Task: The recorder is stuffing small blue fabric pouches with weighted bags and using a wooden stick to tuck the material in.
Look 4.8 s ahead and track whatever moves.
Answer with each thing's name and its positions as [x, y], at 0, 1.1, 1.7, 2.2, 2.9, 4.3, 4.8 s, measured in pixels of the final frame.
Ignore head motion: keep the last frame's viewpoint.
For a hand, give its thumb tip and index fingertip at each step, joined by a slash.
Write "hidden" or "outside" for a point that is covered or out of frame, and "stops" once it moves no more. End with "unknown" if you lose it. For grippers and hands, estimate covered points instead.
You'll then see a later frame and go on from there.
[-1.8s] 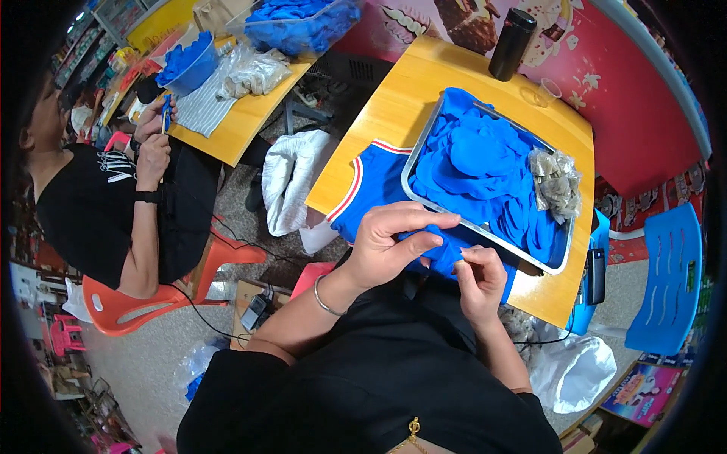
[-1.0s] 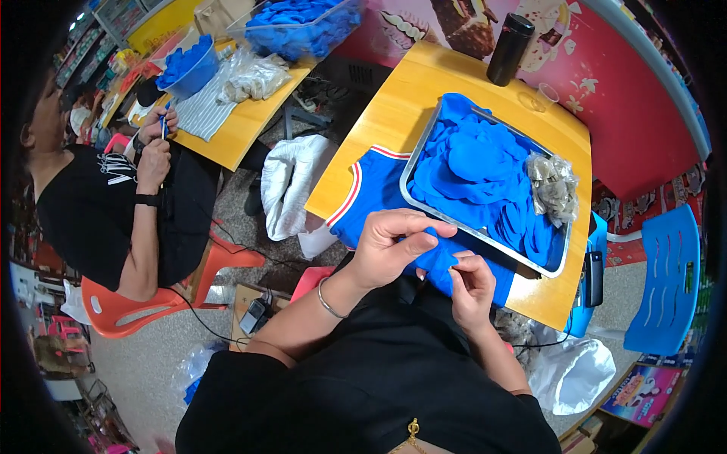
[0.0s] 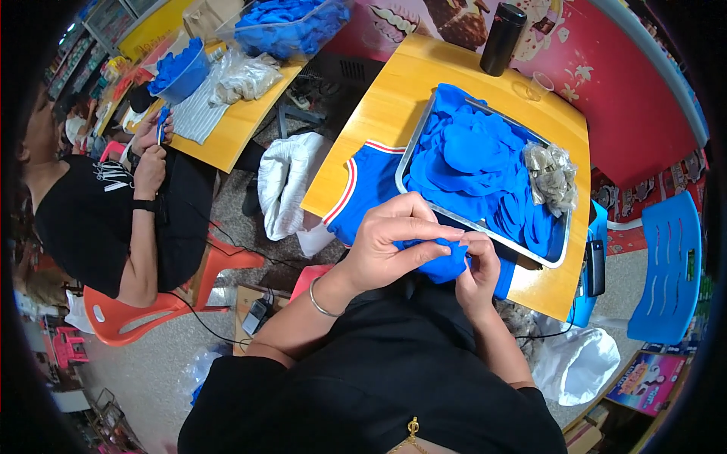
blue fabric pouch: [443, 261] [435, 255] [436, 263] [442, 259] [444, 263] [424, 251] [427, 262]
left hand: [447, 253]/[455, 231] [439, 229]/[445, 209] [444, 230]/[455, 216] [449, 244]/[458, 221] [454, 247]/[466, 228] [443, 244]/[444, 226] [440, 249]/[456, 236]
right hand: [455, 250]/[460, 242] [451, 254]/[449, 245] [450, 264]/[446, 258] [457, 250]/[458, 241] [455, 249]/[456, 241] [450, 260]/[448, 252] [448, 265]/[447, 257]

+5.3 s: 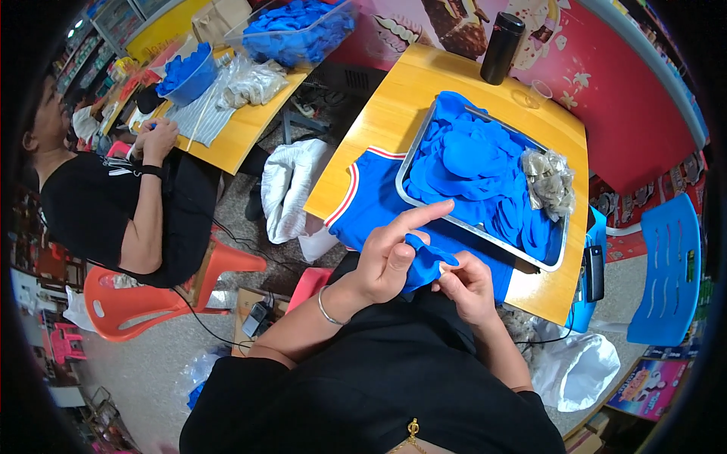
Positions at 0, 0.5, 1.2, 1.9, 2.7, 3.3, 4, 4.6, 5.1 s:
wooden stick: [444, 270] [449, 265] [447, 267] [453, 263] [451, 261] hidden hidden [448, 253] hidden
left hand: [422, 249]/[449, 215] [423, 249]/[443, 202] [432, 242]/[451, 212] [440, 252]/[457, 215] [437, 246]/[456, 223] [432, 234]/[451, 217] stops
right hand: [443, 273]/[438, 267] [450, 267]/[448, 259] [447, 270]/[441, 260] [451, 264]/[450, 255] [446, 267]/[451, 259] [449, 260]/[455, 251] stops

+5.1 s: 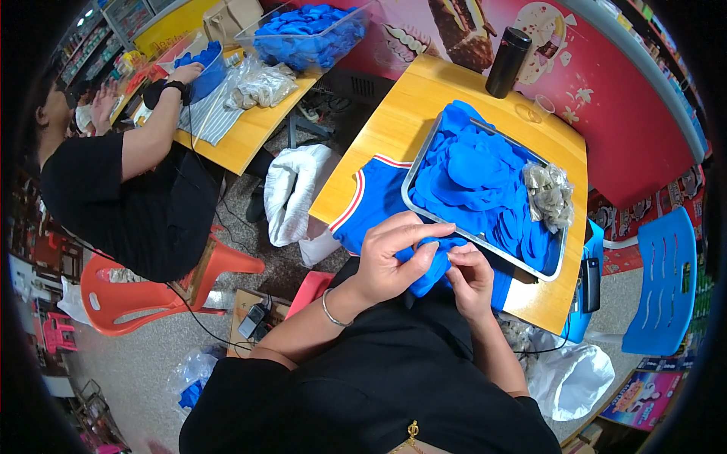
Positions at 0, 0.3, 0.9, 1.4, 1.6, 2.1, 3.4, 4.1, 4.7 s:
blue fabric pouch: [433, 266] [432, 266] [432, 264] [431, 264] [433, 262] [426, 265] [427, 266] [428, 265] [414, 254]
wooden stick: hidden hidden hidden hidden hidden hidden hidden [448, 264] [468, 239]
left hand: [433, 243]/[448, 227] [433, 244]/[447, 227] [428, 249]/[445, 228] [427, 250]/[446, 229] [429, 249]/[446, 227] [431, 248]/[448, 235] [434, 247]/[449, 226] [431, 245]/[439, 230] [412, 239]/[412, 235]

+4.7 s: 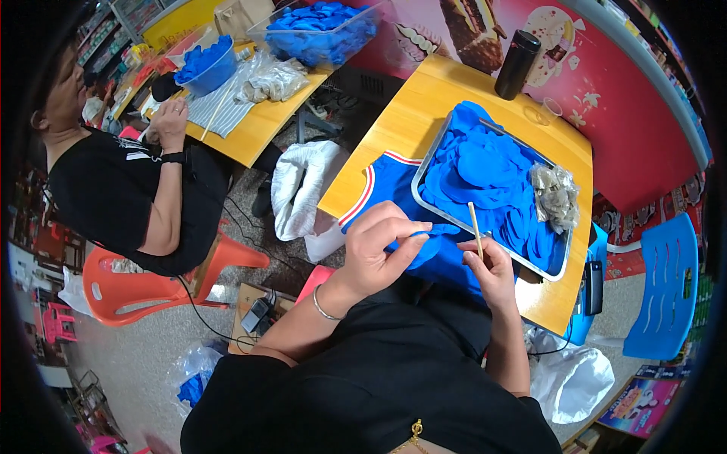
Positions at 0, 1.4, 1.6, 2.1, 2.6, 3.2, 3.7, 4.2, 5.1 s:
blue fabric pouch: [426, 247] [445, 262] [438, 235] [477, 217] [486, 215] [483, 215] [478, 218] [488, 219] hidden
wooden stick: [477, 236] [476, 245] [506, 217] [539, 214] [541, 224] stops
left hand: [424, 233]/[425, 229] [453, 252]/[443, 249] [437, 215]/[430, 214] [473, 186]/[469, 184] [485, 192]/[482, 183] [486, 197]/[484, 187] [478, 194]/[477, 183] [491, 184]/[497, 172] outside
right hand: [469, 251]/[464, 245] [460, 267]/[461, 245] [500, 242]/[504, 219] [537, 227]/[550, 207] [507, 201]/[508, 188] [504, 204]/[505, 195] unknown

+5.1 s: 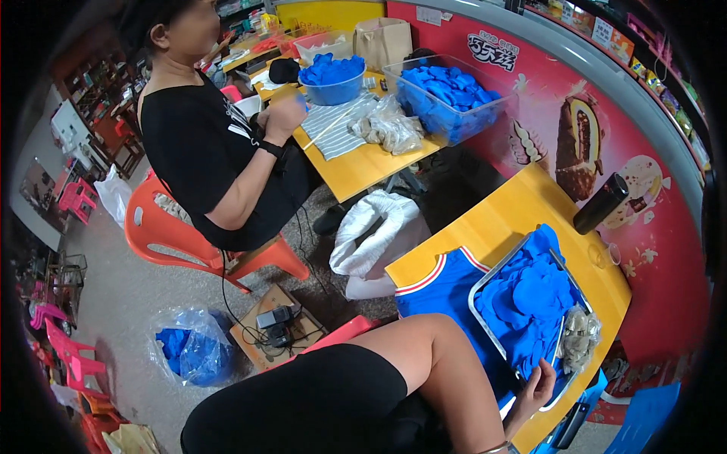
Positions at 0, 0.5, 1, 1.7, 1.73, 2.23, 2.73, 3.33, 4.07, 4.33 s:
small clear weighted bag of sand: hidden hidden hidden hidden hidden [574, 319] [549, 348] [488, 400] [482, 388] [485, 375]
right hand: [541, 368]/[543, 360] [549, 362]/[552, 355] [586, 333]/[599, 317] [579, 333]/[587, 316] [579, 333]/[587, 316] [584, 321]/[588, 319] [596, 354]/[599, 351] [510, 385]/[519, 369] [497, 384]/[502, 366] [496, 389]/[519, 356]

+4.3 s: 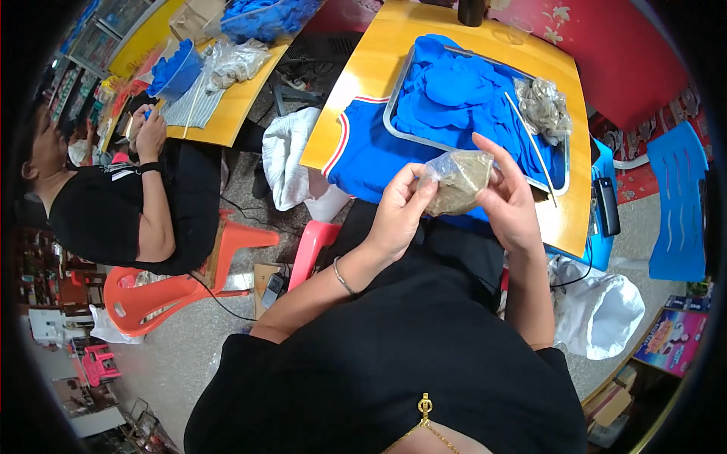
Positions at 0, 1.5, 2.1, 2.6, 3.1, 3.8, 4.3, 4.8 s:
small clear weighted bag of sand: [458, 182] [462, 145] [457, 153] [451, 160] [456, 160] [439, 162] [459, 191] [478, 193]
flat blue fabric piece: [441, 42] [441, 42] [441, 42] [441, 42] [441, 42] [441, 42] [441, 42] [461, 54]
left hand: [437, 177]/[442, 175] [417, 135]/[457, 139] [449, 141]/[468, 143] [436, 137]/[456, 142] [438, 136]/[448, 144] [454, 150]/[453, 148] [465, 51]/[463, 39] [464, 48]/[454, 38]
right hand: [480, 186]/[478, 138] [454, 122]/[466, 135] [446, 122]/[458, 125] [452, 129]/[459, 126] [471, 139]/[476, 131] [438, 195]/[462, 124] [470, 202]/[470, 191] [486, 208]/[482, 194]

